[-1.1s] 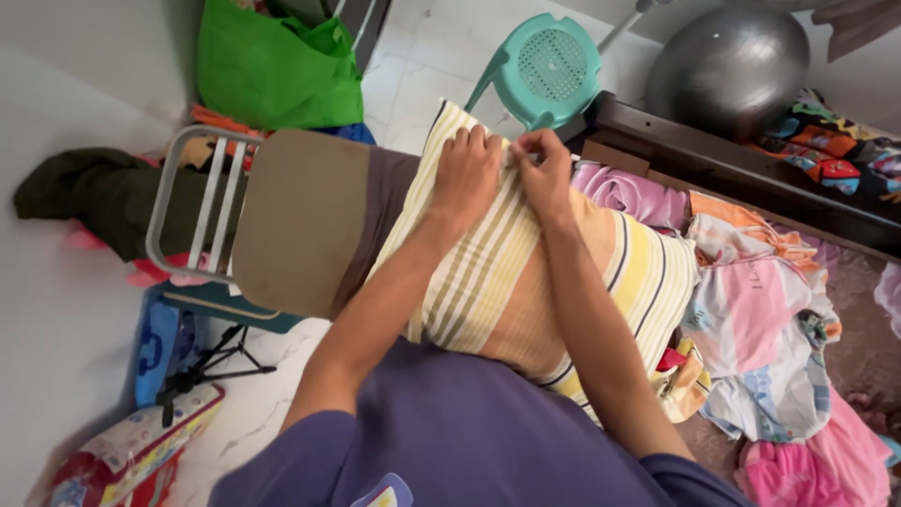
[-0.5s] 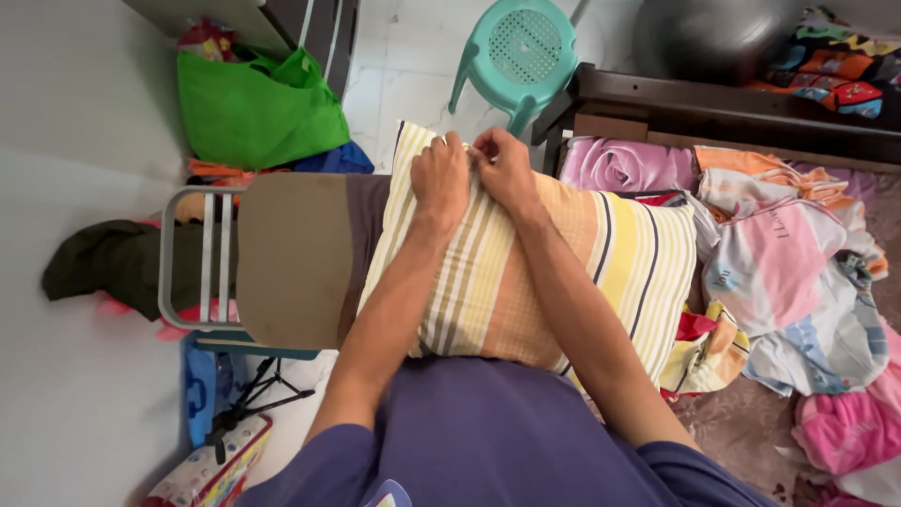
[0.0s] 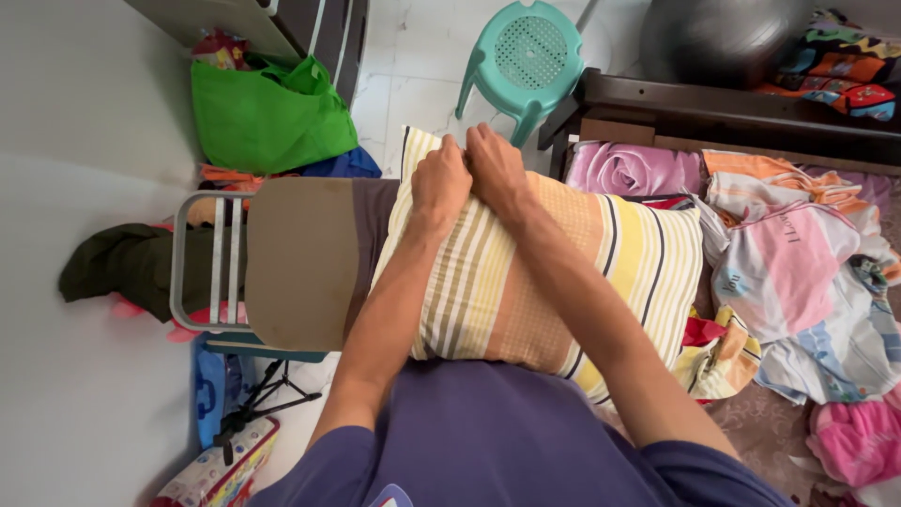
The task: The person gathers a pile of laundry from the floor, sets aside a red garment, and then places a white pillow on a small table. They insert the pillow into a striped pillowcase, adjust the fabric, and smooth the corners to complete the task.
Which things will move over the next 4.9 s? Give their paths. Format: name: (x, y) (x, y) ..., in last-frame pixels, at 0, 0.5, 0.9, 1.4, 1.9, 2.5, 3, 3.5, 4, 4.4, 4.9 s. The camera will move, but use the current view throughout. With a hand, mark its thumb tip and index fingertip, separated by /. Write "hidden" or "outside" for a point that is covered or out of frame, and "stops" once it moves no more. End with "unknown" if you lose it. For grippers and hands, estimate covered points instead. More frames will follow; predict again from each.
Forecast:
pillow in a yellow and orange striped pillowcase: (532, 270) (531, 265) (513, 279) (516, 297) (500, 283) (526, 280) (443, 278) (441, 277) (458, 268) (451, 255) (453, 260)
left hand: (461, 157)/(453, 155) (414, 181)/(407, 177) (459, 307)/(432, 266) (383, 309)/(363, 296) (435, 325)/(407, 294) (353, 264)/(350, 228) (332, 274)/(324, 249) (429, 270)/(421, 230) (478, 317)/(475, 265) (447, 269)/(433, 242) (352, 191)/(316, 194)
right hand: (466, 155)/(474, 146) (493, 177)/(489, 168) (465, 212)/(455, 210) (476, 275)/(461, 277) (499, 263)/(499, 235) (732, 359)/(756, 319) (601, 311)/(609, 295) (458, 299)/(472, 261) (582, 344)/(584, 326) (609, 327)/(603, 308) (591, 238)/(590, 244)

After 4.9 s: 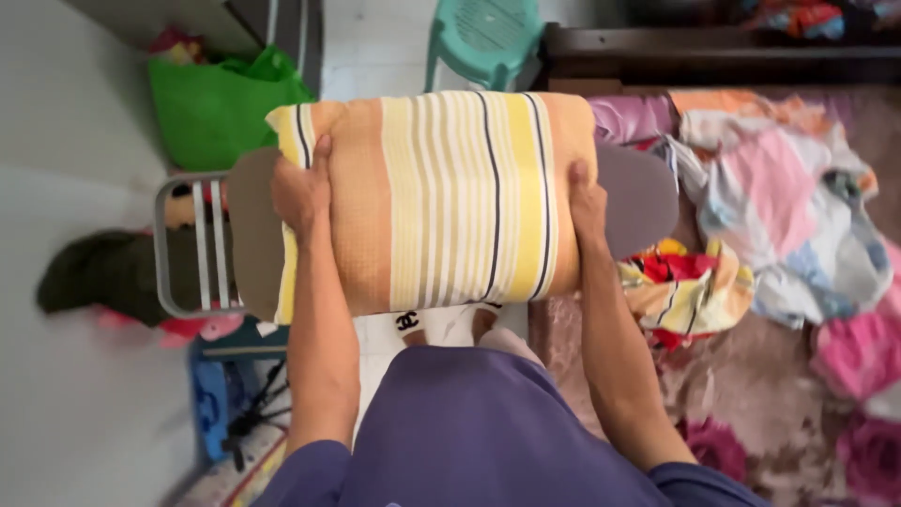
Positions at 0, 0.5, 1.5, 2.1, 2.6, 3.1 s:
pillow in a yellow and orange striped pillowcase: (439, 200) (447, 202) (435, 205) (420, 202) (444, 205) (686, 343)
left hand: (329, 139)/(294, 152) (306, 124)/(300, 130) (309, 99)/(295, 100) (284, 90)/(286, 100) (324, 165)/(317, 153) (612, 272)/(619, 231)
right hand: (573, 161)/(574, 175) (558, 105)/(561, 110) (600, 90)/(607, 90) (583, 101)/(590, 124) (585, 248)/(581, 244) (718, 504)/(702, 470)

